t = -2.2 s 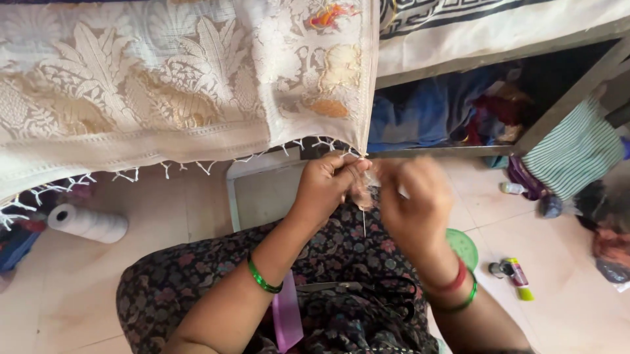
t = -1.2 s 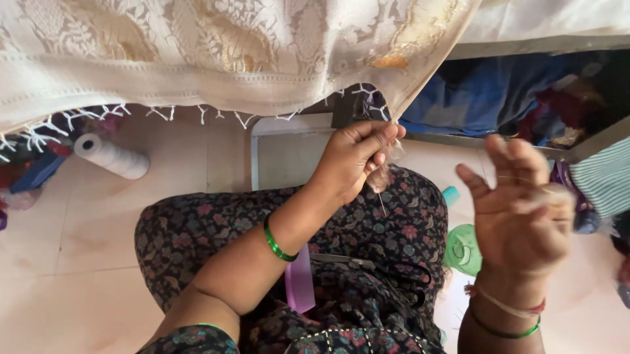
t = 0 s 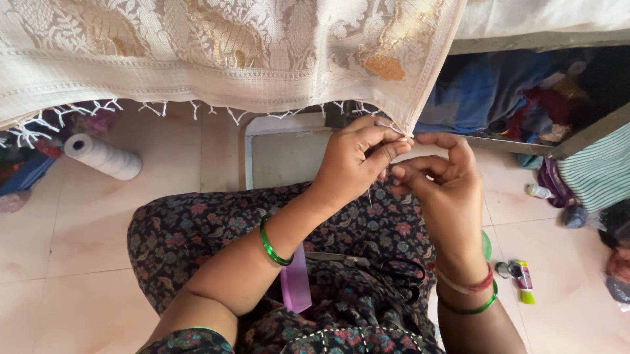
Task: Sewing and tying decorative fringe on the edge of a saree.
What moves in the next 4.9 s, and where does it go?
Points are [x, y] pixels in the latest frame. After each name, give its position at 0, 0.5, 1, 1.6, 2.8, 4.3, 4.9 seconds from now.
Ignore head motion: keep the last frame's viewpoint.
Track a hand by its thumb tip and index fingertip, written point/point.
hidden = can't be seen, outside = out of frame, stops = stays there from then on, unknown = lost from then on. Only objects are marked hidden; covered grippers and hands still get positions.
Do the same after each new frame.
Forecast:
cream brocade saree with white fringe: [241, 51] [244, 52] [236, 50] [231, 53] [232, 63] [238, 47] [252, 59]
beige thread tassel: [387, 169] [397, 167] [386, 168] [390, 164] [360, 175] hidden hidden
sewing needle with gold thread: [370, 199] hidden hidden hidden [387, 199] hidden hidden
left hand: [406, 147]/[404, 141] [401, 139]/[414, 141] [395, 134]/[405, 139] [398, 141]/[406, 147] [379, 129]/[391, 137] [356, 128]/[357, 117] [379, 141]/[384, 137]
right hand: [402, 168]/[423, 140] [405, 178]/[430, 168] [458, 160]/[453, 150] [383, 187]/[400, 121] [408, 217]/[411, 178] [352, 99]/[350, 99] [384, 142]/[386, 119]

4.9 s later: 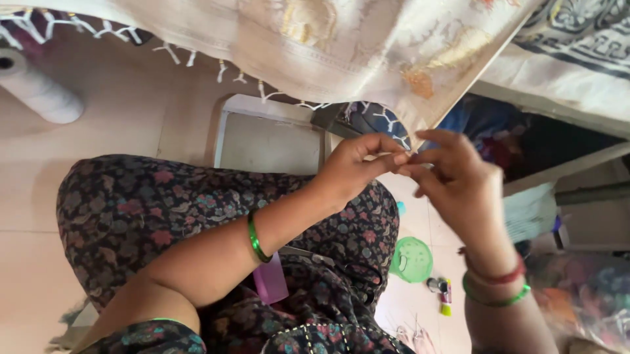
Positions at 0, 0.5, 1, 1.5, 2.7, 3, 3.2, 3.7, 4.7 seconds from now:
cream brocade saree with white fringe: [295, 44] [300, 40] [295, 30] [299, 47] [286, 47] [301, 45] [296, 45] [293, 49] [292, 53]
beige thread tassel: hidden hidden hidden hidden hidden [406, 167] [397, 170] [386, 168] [396, 161]
left hand: [400, 158]/[403, 155] [395, 159]/[397, 152] [392, 164]/[401, 153] [396, 163]/[400, 158] [412, 163]/[413, 157] [417, 174]/[401, 168] [398, 148]/[394, 150] [392, 141]/[384, 146] [400, 156]/[391, 154]
right hand: [417, 160]/[426, 140] [426, 190]/[422, 184] [408, 133]/[398, 129] [431, 174]/[429, 167] [427, 159]/[427, 158] [423, 159]/[422, 158] [419, 158]/[419, 156] [418, 159]/[417, 159] [412, 159]/[412, 159]

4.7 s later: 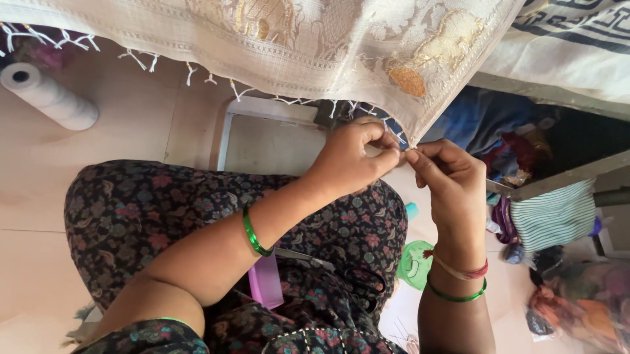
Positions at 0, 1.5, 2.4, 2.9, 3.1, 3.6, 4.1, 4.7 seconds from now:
cream brocade saree with white fringe: [281, 47] [276, 44] [279, 47] [278, 48] [289, 47] [278, 45] [280, 50] [292, 39]
beige thread tassel: [394, 157] [377, 180] [371, 180] hidden hidden hidden hidden hidden
left hand: [397, 152]/[388, 150] [410, 147]/[416, 145] [411, 153]/[411, 158] [403, 155]/[403, 151] [406, 154]/[409, 154] [394, 149]/[400, 152] [403, 169]/[399, 173] [382, 149]/[391, 142]
right hand: [410, 155]/[412, 155] [410, 156]/[411, 156] [427, 230]/[426, 229] [451, 191]/[450, 190] [406, 180]/[407, 181] [390, 183]/[393, 186] [436, 159]/[436, 163] [383, 133]/[370, 126]

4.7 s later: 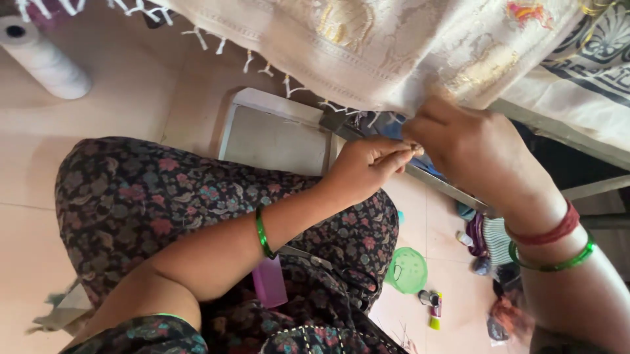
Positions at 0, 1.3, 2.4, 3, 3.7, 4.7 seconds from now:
cream brocade saree with white fringe: [340, 41] [334, 41] [335, 49] [335, 45] [323, 54] [322, 44]
sewing needle with gold thread: hidden hidden [440, 173] [427, 149] hidden hidden
left hand: [411, 157]/[418, 152] [410, 163]/[412, 156] [416, 166]/[419, 160] [416, 163]/[415, 155] [427, 165]/[418, 158] [428, 185]/[427, 179]
right hand: [426, 142]/[415, 134] [437, 149]/[430, 144] [456, 186]/[445, 184] [442, 147]/[441, 132] [437, 169]/[434, 170] [433, 170]/[436, 170]

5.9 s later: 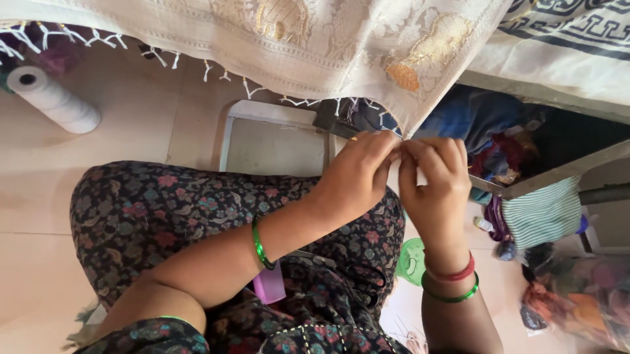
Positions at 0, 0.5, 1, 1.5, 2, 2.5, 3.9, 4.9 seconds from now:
cream brocade saree with white fringe: [285, 47] [280, 52] [284, 50] [283, 49] [274, 46] [281, 50] [290, 21] outside
left hand: [395, 154]/[392, 147] [389, 171]/[392, 166] [403, 178]/[403, 171] [407, 147]/[406, 143] [400, 166]/[396, 159] [402, 155]/[406, 153] [410, 160]/[405, 158] [447, 157]/[449, 162]
right hand: [409, 154]/[406, 145] [424, 149]/[426, 148] [424, 160]/[421, 160] [408, 166]/[410, 162] [413, 142]/[401, 144] [415, 167]/[403, 149] [478, 125]/[488, 115] [445, 192]/[450, 188]

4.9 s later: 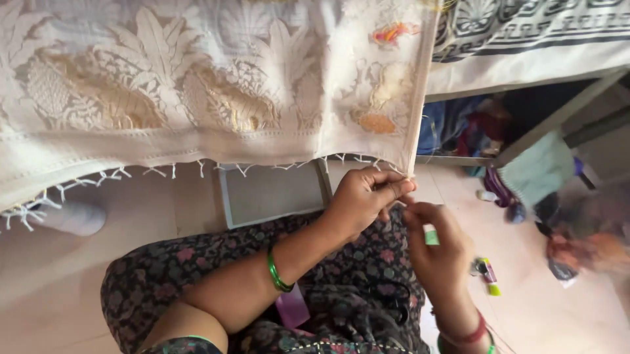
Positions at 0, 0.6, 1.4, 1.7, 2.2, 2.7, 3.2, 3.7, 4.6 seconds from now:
cream brocade saree with white fringe: [231, 84] [236, 120] [242, 128] [249, 129] [252, 132] [253, 128] [255, 116] [245, 113] [245, 117]
sewing needle with gold thread: hidden hidden hidden [365, 229] [356, 223] [362, 197] [325, 190] [328, 168] [335, 195]
left hand: [408, 186]/[412, 187] [354, 178]/[363, 182] [360, 185]/[368, 189] [352, 176]/[363, 183] [355, 186]/[359, 184] [357, 203]/[358, 203] [342, 187]/[344, 187] [321, 188]/[325, 174] [330, 179]/[334, 176]
right hand: [413, 216]/[416, 213] [537, 265]/[540, 268] [360, 240]/[356, 203] [379, 248]/[383, 213] [387, 234]/[387, 210] [376, 198]/[372, 190] [339, 190]/[327, 189] [322, 159]/[325, 154] [357, 195]/[345, 196]

